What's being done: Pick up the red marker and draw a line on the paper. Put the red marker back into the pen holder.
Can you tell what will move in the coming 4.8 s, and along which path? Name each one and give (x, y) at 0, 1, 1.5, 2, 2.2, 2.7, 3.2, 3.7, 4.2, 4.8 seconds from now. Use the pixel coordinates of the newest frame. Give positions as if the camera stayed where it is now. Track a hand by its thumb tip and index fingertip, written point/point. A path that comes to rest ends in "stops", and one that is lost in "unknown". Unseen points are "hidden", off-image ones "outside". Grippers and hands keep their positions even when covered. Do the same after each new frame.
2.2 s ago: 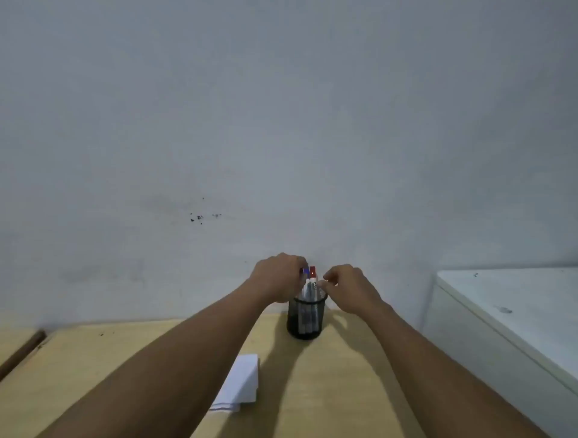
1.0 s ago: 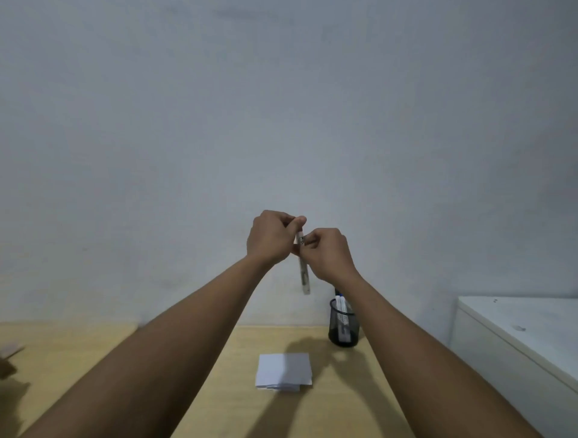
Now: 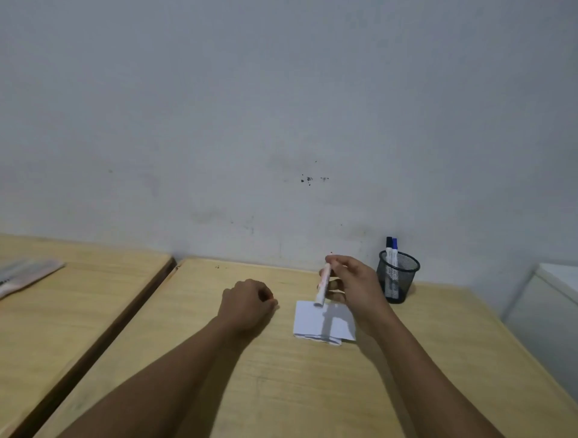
red whiteboard marker: (323, 284) (323, 284) (322, 286) (346, 267) (354, 258) (381, 269) (430, 256) (521, 233) (450, 222) (423, 243)
red marker cap: (270, 301) (270, 301) (270, 301) (270, 301) (283, 296) (320, 281) (369, 260) (407, 237) (443, 216) (429, 221)
left hand: (277, 298)/(272, 296) (304, 342)/(303, 312) (305, 344)/(303, 313) (291, 309)/(280, 291) (276, 289)/(276, 292) (278, 297)/(280, 296) (367, 264)/(364, 257) (455, 237)/(456, 239) (459, 217)/(452, 210) (424, 218)/(416, 214)
right hand: (332, 265)/(324, 261) (306, 290)/(306, 296) (304, 293)/(308, 303) (326, 268)/(325, 272) (332, 259)/(333, 264) (354, 267)/(354, 278) (395, 252)/(389, 262) (474, 226)/(462, 239) (462, 222)/(469, 220) (419, 232)/(424, 220)

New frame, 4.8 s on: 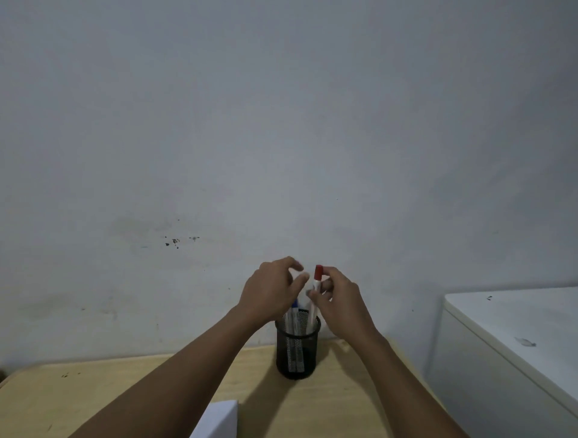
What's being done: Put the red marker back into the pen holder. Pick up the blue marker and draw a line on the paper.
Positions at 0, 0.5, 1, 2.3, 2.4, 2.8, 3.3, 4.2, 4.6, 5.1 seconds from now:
red whiteboard marker: (314, 300) (306, 325) (300, 329) stops
blue whiteboard marker: (297, 334) (297, 334) (292, 320) (167, 307) (187, 317) (220, 394) (215, 388) (211, 371) stops
red marker cap: (319, 272) (306, 297) (299, 298) stops
blue marker cap: (295, 304) (295, 304) hidden (86, 303) (100, 313) (109, 412) (123, 420) stops
left hand: (308, 271)/(302, 266) (295, 297)/(297, 291) (292, 275)/(292, 268) (70, 270)/(63, 340) (86, 290)/(95, 337) (100, 432)/(107, 428) (126, 425)/(119, 407) outside/(162, 436) outside outside
right hand: (308, 288)/(314, 271) (307, 302)/(302, 294) (306, 287)/(303, 266) (108, 307)/(117, 290) (129, 315)/(137, 298) (170, 400)/(175, 386) (174, 392)/(174, 398) (175, 392)/(177, 398) (173, 395)/(176, 401) (172, 396)/(175, 405)

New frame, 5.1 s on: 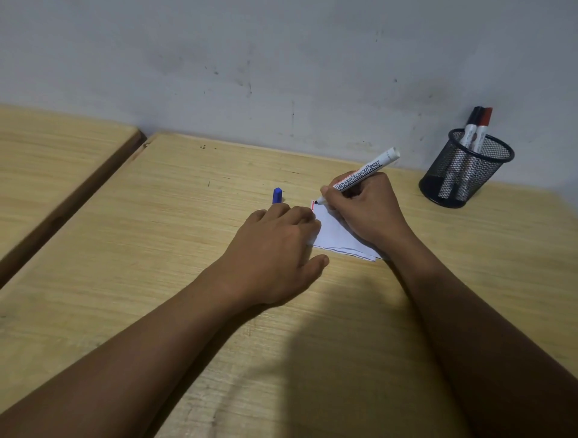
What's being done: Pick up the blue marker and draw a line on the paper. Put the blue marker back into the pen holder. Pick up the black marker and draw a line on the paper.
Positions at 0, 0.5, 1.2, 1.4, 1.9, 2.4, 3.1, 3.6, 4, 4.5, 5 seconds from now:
blue whiteboard marker: (359, 175) (360, 176) (422, 155) (452, 179) outside hidden outside outside (519, 133) (484, 159) (480, 161)
blue marker cap: (277, 195) (277, 195) (277, 195) (275, 190) (466, 137) outside outside outside (529, 97) (493, 122) (491, 118)
left hand: (329, 252)/(319, 222) (331, 252)/(321, 220) (294, 203)/(282, 176) (279, 191)/(277, 197) (479, 149)/(484, 136) outside outside (539, 83)/(538, 53) (484, 121)/(490, 117) (494, 104)/(493, 104) (481, 118)/(467, 108)
right hand: (324, 187)/(324, 196) (323, 192)/(326, 202) (369, 160)/(368, 172) (391, 184)/(393, 199) (556, 109)/(525, 138) outside outside outside (512, 120)/(539, 75) (501, 128)/(499, 98) (503, 130)/(480, 111)

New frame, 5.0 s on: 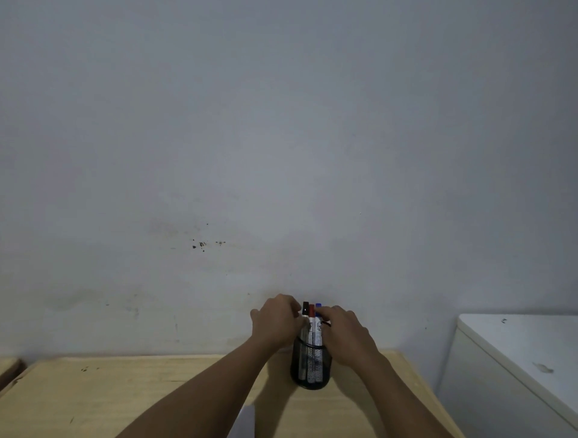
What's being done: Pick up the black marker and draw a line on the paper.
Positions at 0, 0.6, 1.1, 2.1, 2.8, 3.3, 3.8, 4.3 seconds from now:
black whiteboard marker: (305, 341) (299, 294) (272, 262) (213, 312) (210, 333) (219, 355) (234, 361) (225, 377)
black marker cap: (306, 308) (283, 267) (253, 278) (141, 318) (149, 339) (160, 376) (157, 395) (160, 399)
left hand: (306, 313)/(300, 306) (295, 270)/(290, 264) (226, 245)/(221, 283) (146, 295)/(146, 328) (146, 316)/(144, 359) (161, 360)/(161, 374) (160, 391)/(166, 377) outside/(179, 423)
right hand: (325, 319)/(311, 304) (304, 294)/(311, 280) (254, 252)/(252, 262) (176, 317)/(170, 307) (185, 333)/(175, 327) (193, 358)/(189, 349) (207, 371)/(205, 366) (197, 386)/(196, 394)

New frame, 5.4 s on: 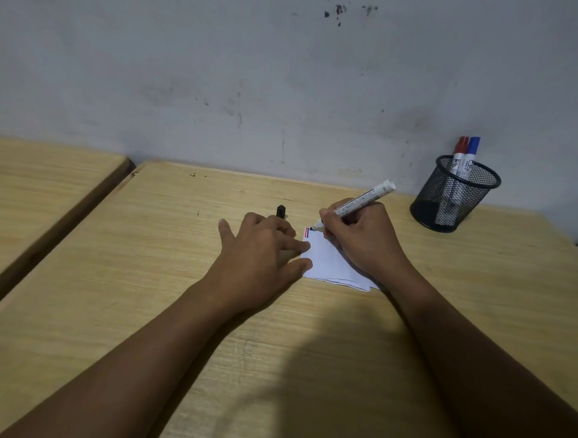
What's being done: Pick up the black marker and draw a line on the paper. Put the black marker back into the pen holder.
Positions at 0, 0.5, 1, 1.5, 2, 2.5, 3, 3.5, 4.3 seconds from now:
black whiteboard marker: (355, 205) (355, 203) (355, 204) (355, 205) (395, 186) (460, 195) outside outside outside
black marker cap: (281, 211) (281, 211) (281, 211) (281, 211) (281, 211) (281, 204) (507, 110) outside outside
left hand: (313, 256)/(311, 237) (313, 256)/(310, 237) (312, 256)/(310, 237) (312, 256)/(309, 237) (313, 261)/(297, 231) (289, 207)/(290, 207) (502, 119)/(506, 108) outside outside
right hand: (323, 208)/(322, 219) (325, 207)/(322, 219) (324, 208)/(321, 219) (320, 213)/(322, 225) (356, 185)/(351, 196) (408, 187)/(406, 208) outside/(540, 114) outside outside

